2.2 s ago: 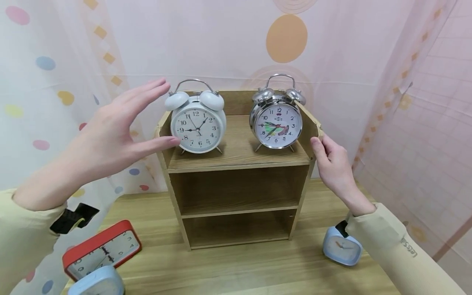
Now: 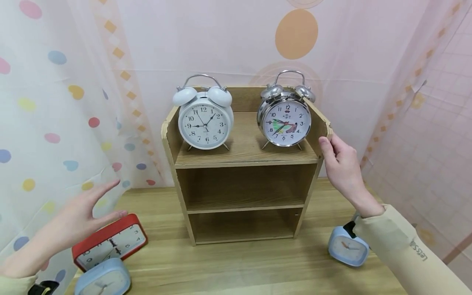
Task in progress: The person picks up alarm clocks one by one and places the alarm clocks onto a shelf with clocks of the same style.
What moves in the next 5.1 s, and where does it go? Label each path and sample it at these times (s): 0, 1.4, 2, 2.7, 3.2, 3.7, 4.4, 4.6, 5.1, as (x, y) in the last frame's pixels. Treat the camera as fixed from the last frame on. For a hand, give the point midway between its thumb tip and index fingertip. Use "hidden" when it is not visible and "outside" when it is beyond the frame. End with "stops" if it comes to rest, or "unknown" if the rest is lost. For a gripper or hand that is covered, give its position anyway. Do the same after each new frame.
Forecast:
red rectangular alarm clock: (110, 244) (110, 244) (115, 242) (115, 242) (119, 234) (123, 227) (126, 227) (127, 229) (132, 232)
left hand: (117, 194) (108, 227) (109, 232) (109, 232) (111, 224) (112, 220) (114, 221) (114, 224) (121, 228)

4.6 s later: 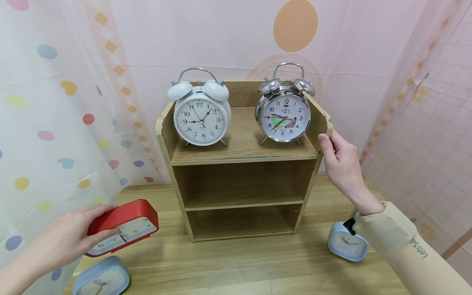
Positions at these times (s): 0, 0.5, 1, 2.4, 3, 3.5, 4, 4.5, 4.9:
red rectangular alarm clock: (120, 229) (126, 232) (134, 233) (182, 225) (204, 211) (216, 200) (218, 191) stops
left hand: (111, 222) (118, 226) (125, 228) (171, 219) (193, 206) (203, 194) (207, 187) stops

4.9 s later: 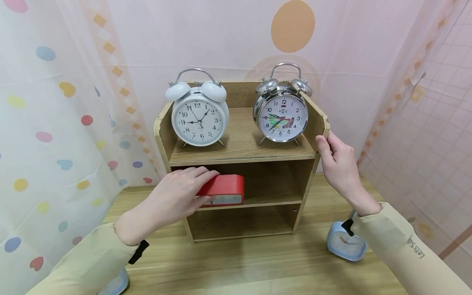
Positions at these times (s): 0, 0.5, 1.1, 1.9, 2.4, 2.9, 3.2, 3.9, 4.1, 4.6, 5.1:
left hand: (204, 185) (206, 183) (208, 182) (206, 180) (205, 176) (206, 177) (205, 176) (205, 175) (205, 175) (205, 175) (203, 182)

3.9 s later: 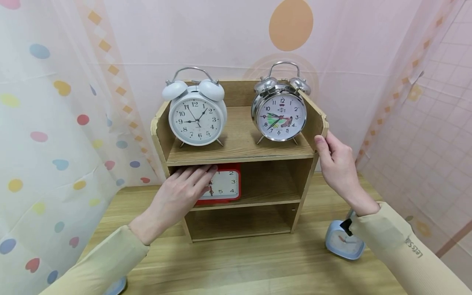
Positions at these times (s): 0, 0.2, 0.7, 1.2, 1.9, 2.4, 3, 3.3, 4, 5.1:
left hand: (203, 175) (203, 175) (203, 175) (201, 181) (186, 185) (161, 164) (149, 142) (149, 136) (159, 136) (159, 140)
right hand: (303, 138) (303, 138) (303, 137) (302, 138) (302, 135) (313, 138) (328, 156) (340, 167) (350, 188) (362, 212)

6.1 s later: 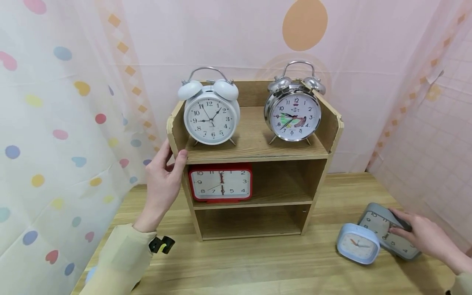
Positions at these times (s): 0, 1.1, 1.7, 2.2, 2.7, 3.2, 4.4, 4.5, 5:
gray rectangular alarm clock: (390, 232) (385, 208) (377, 201) (371, 203) (366, 207) (352, 210) (312, 202) (310, 201) (297, 195)
right hand: (378, 217) (375, 196) (367, 191) (358, 194) (354, 199) (342, 203) (303, 194) (301, 193) (285, 190)

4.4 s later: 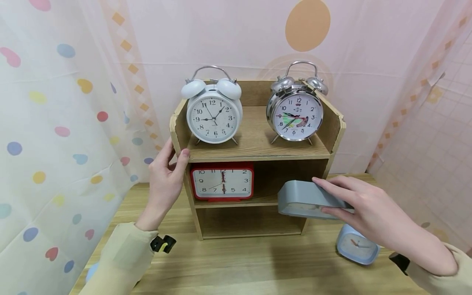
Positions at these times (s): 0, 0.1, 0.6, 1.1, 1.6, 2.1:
gray rectangular alarm clock: (316, 200) (314, 199) (301, 194) (290, 188) (286, 185) (286, 184)
right hand: (305, 193) (302, 192) (286, 189) (280, 185) (274, 181) (273, 181)

